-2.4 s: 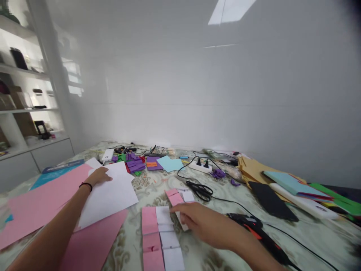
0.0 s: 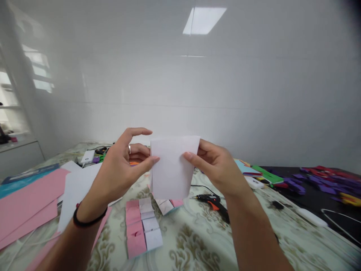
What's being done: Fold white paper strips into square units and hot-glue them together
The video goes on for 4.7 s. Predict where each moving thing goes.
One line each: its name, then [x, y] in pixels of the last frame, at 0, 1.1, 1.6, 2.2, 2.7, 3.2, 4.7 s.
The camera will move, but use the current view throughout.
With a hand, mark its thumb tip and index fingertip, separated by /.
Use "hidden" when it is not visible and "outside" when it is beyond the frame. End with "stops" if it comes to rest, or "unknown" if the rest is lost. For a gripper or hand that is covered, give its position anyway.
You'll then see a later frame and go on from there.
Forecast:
white paper sheet: [173, 167] [180, 178] [180, 178] [178, 181] [179, 186] [181, 191] [171, 167]
left hand: [160, 158]/[152, 138] [157, 159]/[158, 151] [156, 160]/[160, 150] [156, 158]/[159, 150] [155, 157]/[157, 149] [155, 159]/[157, 150] [148, 147]/[148, 140]
right hand: [182, 152]/[177, 147] [186, 158]/[185, 157] [185, 158]/[183, 157] [187, 154]/[184, 156] [192, 147]/[190, 157] [195, 144]/[194, 156] [180, 154]/[182, 162]

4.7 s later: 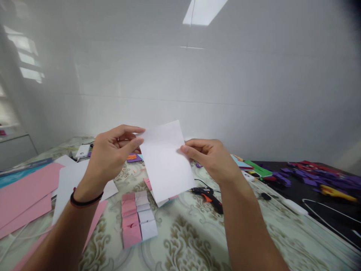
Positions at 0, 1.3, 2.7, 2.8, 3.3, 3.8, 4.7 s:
white paper sheet: [167, 160] [163, 144] [162, 183] [158, 177] [159, 175] [165, 203] [160, 186]
left hand: [144, 140]/[145, 133] [150, 146]/[146, 152] [164, 158]/[163, 166] [154, 154]/[153, 161] [156, 155]/[155, 161] [162, 175]/[165, 184] [157, 164]/[159, 169]
right hand: [177, 147]/[178, 155] [179, 149]/[184, 160] [171, 161]/[170, 165] [177, 159]/[177, 164] [168, 158]/[167, 156] [164, 181]/[176, 190] [167, 170]/[168, 178]

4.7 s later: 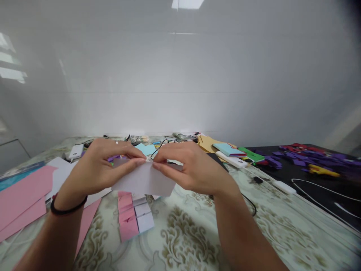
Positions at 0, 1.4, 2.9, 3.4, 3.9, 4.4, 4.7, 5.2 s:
white paper sheet: [147, 181] [147, 197] [140, 173] [142, 189] [143, 171] [147, 177] [151, 170] [149, 144]
left hand: [142, 159]/[145, 163] [142, 171]/[143, 180] [120, 156]/[122, 162] [138, 163]/[139, 172] [128, 154]/[129, 161] [144, 161]/[146, 165] [136, 158]/[139, 163] [117, 134]/[116, 137]
right hand: [153, 164]/[155, 172] [156, 174]/[159, 183] [172, 156]/[173, 159] [152, 165]/[153, 169] [164, 148]/[164, 147] [152, 163]/[152, 167] [158, 156]/[160, 160] [164, 142]/[170, 144]

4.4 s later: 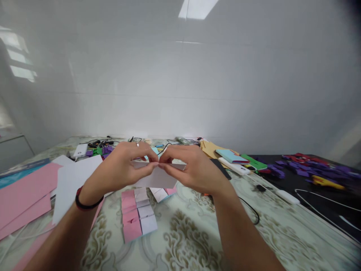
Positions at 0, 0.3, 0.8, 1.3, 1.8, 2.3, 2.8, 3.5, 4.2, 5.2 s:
white paper sheet: [157, 178] [161, 171] [159, 146] [151, 161] [164, 204] [151, 260] [172, 260] [165, 250] stops
left hand: [154, 162]/[156, 166] [147, 159]/[150, 164] [129, 135]/[128, 138] [125, 134]/[135, 132] [163, 178]/[170, 179] [151, 213]/[144, 220] [141, 225]/[155, 219] [150, 248]/[158, 216] [153, 236]/[159, 212] [154, 236]/[159, 212]
right hand: [162, 164]/[161, 169] [168, 158]/[170, 162] [174, 145]/[178, 147] [168, 152]/[178, 159] [172, 180]/[185, 193] [170, 218]/[183, 231] [176, 215]/[178, 221] [179, 215]/[189, 227] [181, 218]/[193, 227] [185, 223]/[198, 232]

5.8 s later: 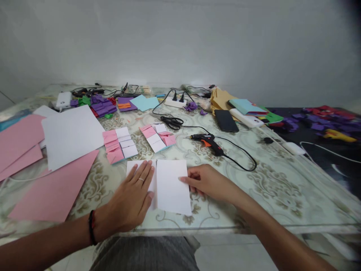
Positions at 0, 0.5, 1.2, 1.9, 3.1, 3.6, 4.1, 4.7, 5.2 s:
white paper sheet: [158, 187] [157, 186] [148, 182] [147, 184] [144, 190] [159, 195] [159, 195] [155, 204] [156, 184]
white paper half sheet: hidden hidden [177, 187] [179, 187] [187, 185] stops
black-handled scissors: [171, 121] [171, 121] [171, 121] [171, 121] [171, 121] [171, 121] [169, 121] [177, 92] [163, 131]
left hand: [150, 193]/[156, 170] [151, 193]/[156, 169] [155, 199]/[157, 170] [157, 203]/[156, 170] [149, 179]/[151, 151] [138, 114]/[136, 107] unknown
right hand: [180, 178]/[190, 187] [184, 181]/[195, 192] [187, 192]/[199, 202] [190, 197]/[202, 208] [235, 106]/[233, 110] [194, 113]/[195, 110] [168, 122]/[169, 119] [170, 102]/[170, 106] [168, 151]/[175, 144]

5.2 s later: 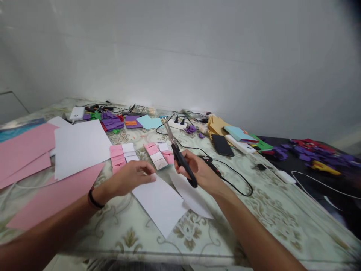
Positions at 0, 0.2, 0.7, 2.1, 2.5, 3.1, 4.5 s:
white paper sheet: [160, 202] [154, 183] [152, 189] [150, 191] [150, 192] [148, 190] [141, 211]
black-handled scissors: [178, 154] [172, 165] [160, 175] [156, 177] [157, 176] [157, 175] hidden
left hand: [157, 178]/[154, 177] [150, 161]/[147, 164] [143, 155]/[140, 155] [142, 157]/[136, 153] [142, 157]/[135, 153] [141, 157]/[134, 153] [151, 178]/[148, 182]
right hand: [176, 170]/[180, 164] [174, 180]/[176, 174] [168, 188]/[170, 185] [160, 193]/[168, 188] [160, 193]/[170, 188] [159, 191]/[172, 187] unknown

